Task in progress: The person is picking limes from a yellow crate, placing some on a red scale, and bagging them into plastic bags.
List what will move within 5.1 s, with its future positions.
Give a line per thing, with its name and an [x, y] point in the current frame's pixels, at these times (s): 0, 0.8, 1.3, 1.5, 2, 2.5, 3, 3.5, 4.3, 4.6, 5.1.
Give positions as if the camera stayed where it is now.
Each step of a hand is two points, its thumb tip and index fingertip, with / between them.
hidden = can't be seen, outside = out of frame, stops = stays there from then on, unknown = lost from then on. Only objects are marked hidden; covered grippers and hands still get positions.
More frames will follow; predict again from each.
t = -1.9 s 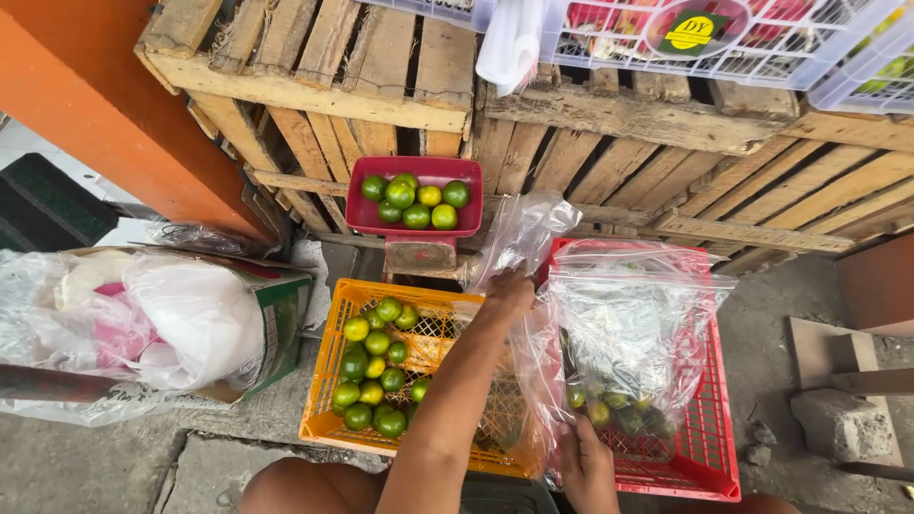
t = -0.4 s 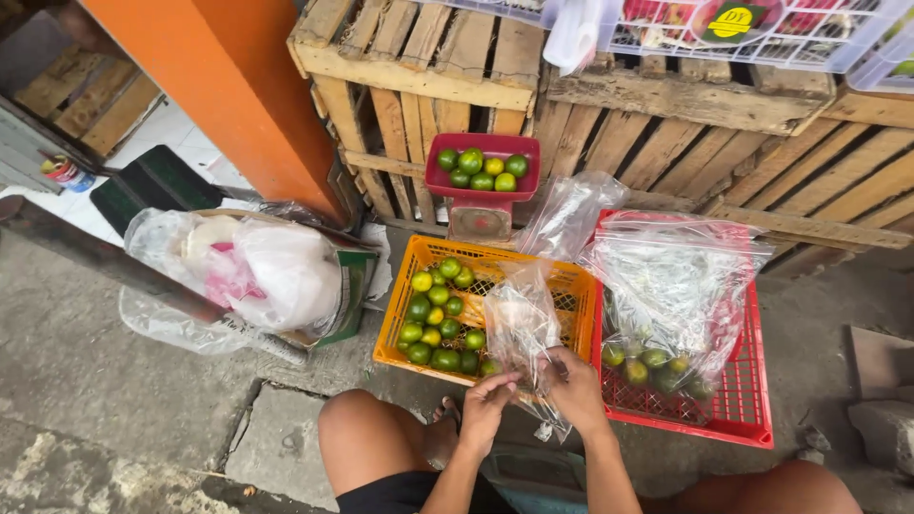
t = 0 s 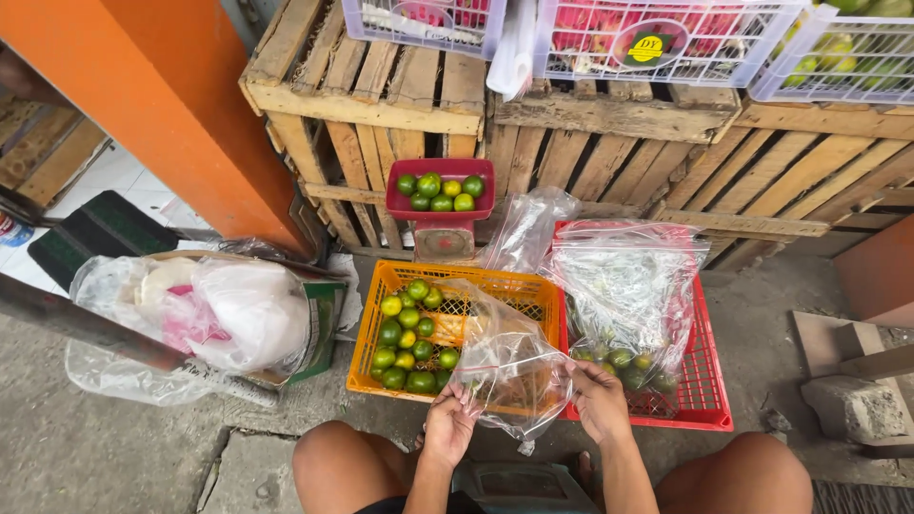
left hand: [467, 408]/[457, 400] [419, 385]/[413, 392] [449, 372]/[447, 388] [437, 370]/[440, 371] [435, 380]/[445, 364] [432, 384]/[422, 374] [431, 394]/[419, 362] [500, 349]/[491, 345] [449, 378]/[440, 359] [429, 361]/[424, 349] [431, 373]/[424, 363]
right hand: [569, 367]/[562, 364] [562, 382]/[555, 371] [566, 373]/[556, 373] [575, 370]/[573, 369] [581, 367]/[577, 348] [570, 365]/[569, 340] [579, 363]/[582, 350] [565, 360]/[558, 352] [586, 393]/[580, 356] [593, 370]/[596, 346] [597, 377]/[606, 362]

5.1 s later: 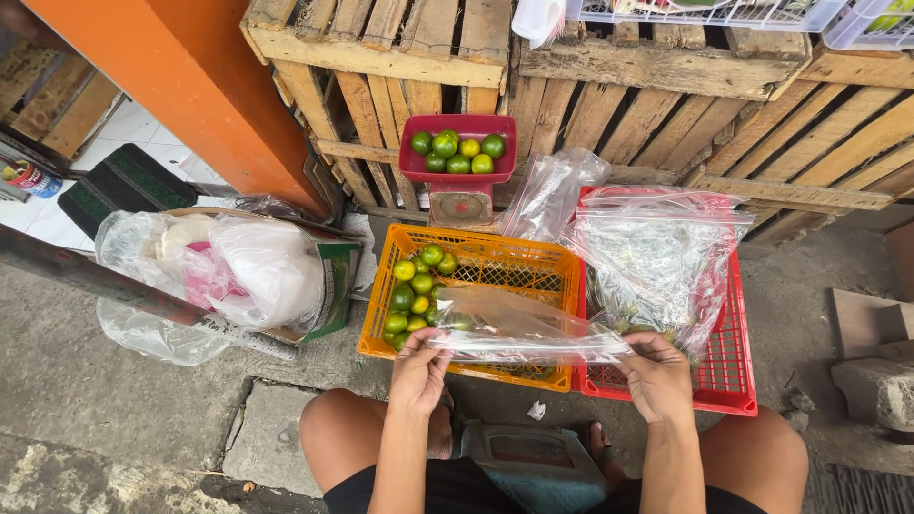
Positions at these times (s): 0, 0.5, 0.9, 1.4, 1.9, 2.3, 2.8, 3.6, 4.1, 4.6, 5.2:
clear plastic zip bag: [526, 333] [533, 359] [532, 345] [527, 340] [533, 345] [525, 364] [526, 350] [522, 365] [522, 356] [522, 334] [520, 370]
left hand: [442, 342]/[435, 332] [461, 343]/[453, 363] [466, 346]/[448, 348] [433, 352]/[433, 339] [448, 353]/[447, 347] [441, 342]/[439, 339] [438, 355]/[432, 338] [447, 348]/[442, 353] [458, 358]/[447, 351] [438, 365]/[433, 348] [452, 357]/[453, 363]
right hand: [614, 356]/[626, 340] [614, 340]/[609, 341] [609, 359]/[608, 324] [616, 346]/[614, 332] [620, 350]/[618, 332] [608, 347]/[599, 350] [608, 354]/[609, 330] [602, 347]/[595, 348] [594, 363]/[596, 342] [600, 350]/[605, 329] [597, 360]/[591, 360]

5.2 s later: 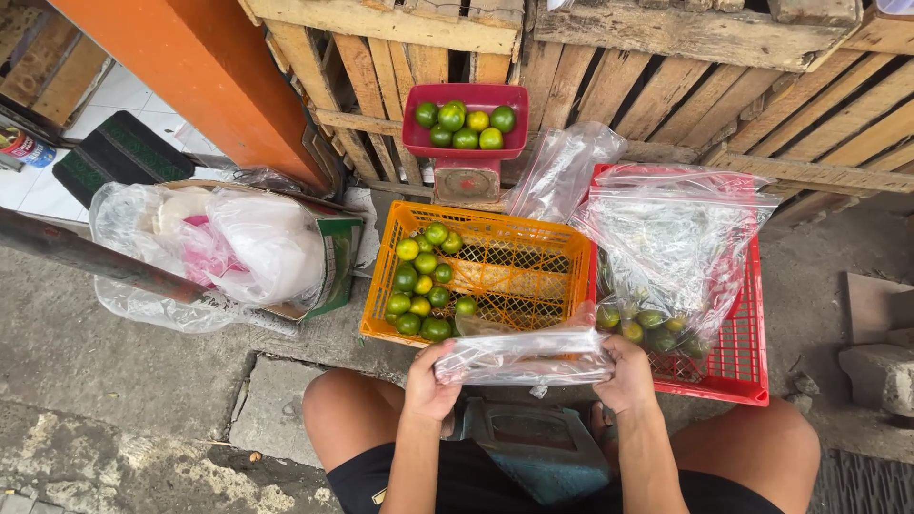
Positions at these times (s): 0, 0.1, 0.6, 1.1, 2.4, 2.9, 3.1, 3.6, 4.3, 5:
clear plastic zip bag: [526, 354] [523, 350] [532, 357] [530, 354] [554, 342] [559, 328] [564, 340] [549, 300] [544, 309] [539, 308]
left hand: [455, 340]/[456, 346] [442, 344]/[441, 348] [459, 341]/[458, 351] [445, 331]/[445, 341] [464, 380]/[504, 348] [497, 380]/[519, 333] [492, 397]/[512, 352] [532, 357]/[490, 307] [562, 363]/[556, 339] [542, 351]/[545, 329]
right hand: [604, 344]/[598, 344] [606, 350]/[600, 349] [609, 335]/[599, 335] [616, 334]/[599, 337] [623, 334]/[620, 313] [548, 349]/[544, 338] [525, 387]/[560, 351] [538, 335]/[532, 280] [523, 304]/[525, 303] [540, 305]/[531, 283]

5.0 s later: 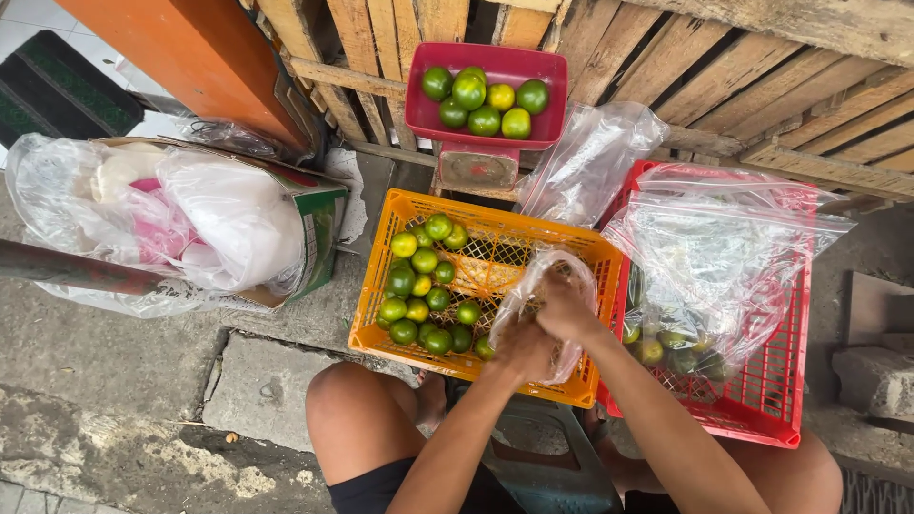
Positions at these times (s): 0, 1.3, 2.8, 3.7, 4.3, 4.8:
green lime: [468, 91] [468, 91] [522, 134] [534, 219] [539, 255] [537, 257]
left hand: [547, 361]/[550, 334] [486, 330]/[492, 320] [457, 293]/[463, 285] [519, 338]/[516, 308] [517, 333]/[516, 301] [518, 334]/[524, 307]
right hand: [549, 312]/[539, 284] [535, 313]/[534, 290] [510, 154]/[538, 115] [550, 283]/[549, 282] [528, 293]/[537, 267] [519, 249]/[524, 238]

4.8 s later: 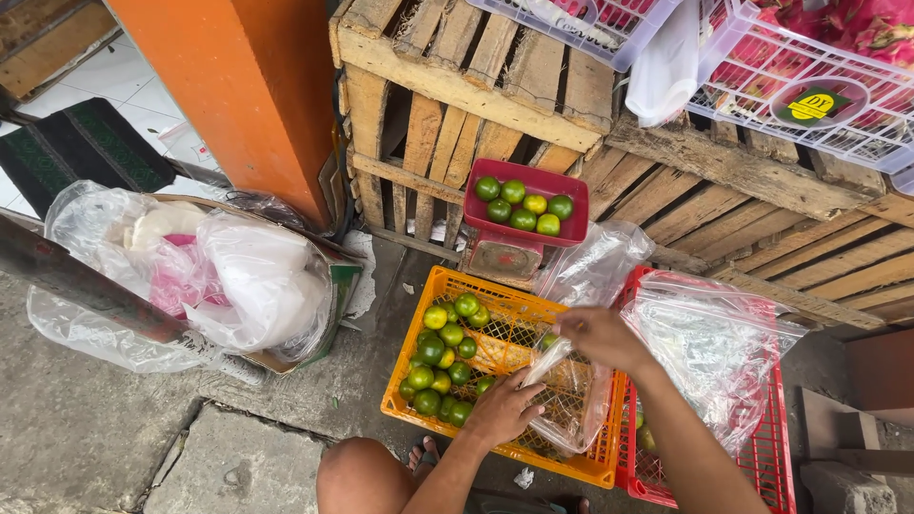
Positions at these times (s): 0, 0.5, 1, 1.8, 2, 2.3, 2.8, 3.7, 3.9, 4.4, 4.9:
dark green lime: [560, 207] [561, 207] [557, 204] [567, 406] [550, 405] [551, 374] [559, 386] [575, 409] stops
yellow-green lime: [548, 224] [548, 224] [548, 224] [548, 224] [548, 224] [548, 224] [548, 224] [548, 224] [548, 224] [550, 224] [598, 262]
left hand: [542, 410]/[544, 386] [539, 394]/[538, 371] [534, 383]/[532, 362] [547, 410]/[540, 401] [545, 412]/[540, 380] [545, 412]/[539, 377] [543, 406]/[540, 371] stops
right hand: [553, 327]/[552, 319] [575, 235]/[559, 194] [566, 221]/[552, 194] [560, 419]/[562, 390] [543, 420]/[546, 391] [550, 386]/[547, 367] [563, 402]/[546, 374] [563, 330]/[560, 332] [568, 260]/[567, 248] [551, 236]/[552, 212] [583, 273]/[609, 247]

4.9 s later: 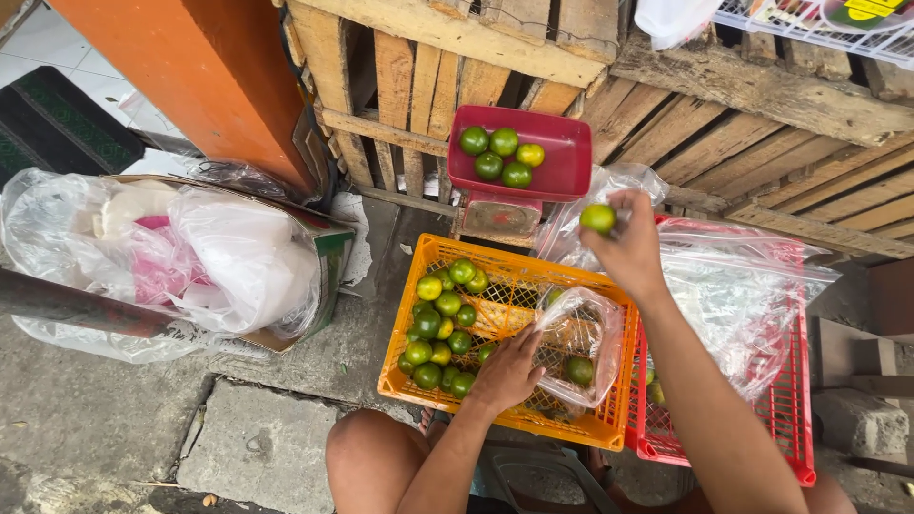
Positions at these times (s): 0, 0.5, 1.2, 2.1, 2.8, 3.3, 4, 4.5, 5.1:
yellow-green lime: [598, 218] [562, 348] [550, 328] [553, 335] stops
green lime: [517, 174] [517, 174] [517, 174] [517, 174] [518, 169] [514, 166] [580, 338] [572, 332] [583, 342]
right hand: [581, 232]/[611, 199] [555, 361]/[557, 333] [544, 338]/[554, 322] [581, 271]/[583, 251] [509, 176]/[541, 161] [505, 178]/[525, 172] [569, 355]/[579, 329] [567, 348]/[571, 323] [582, 270]/[585, 266]

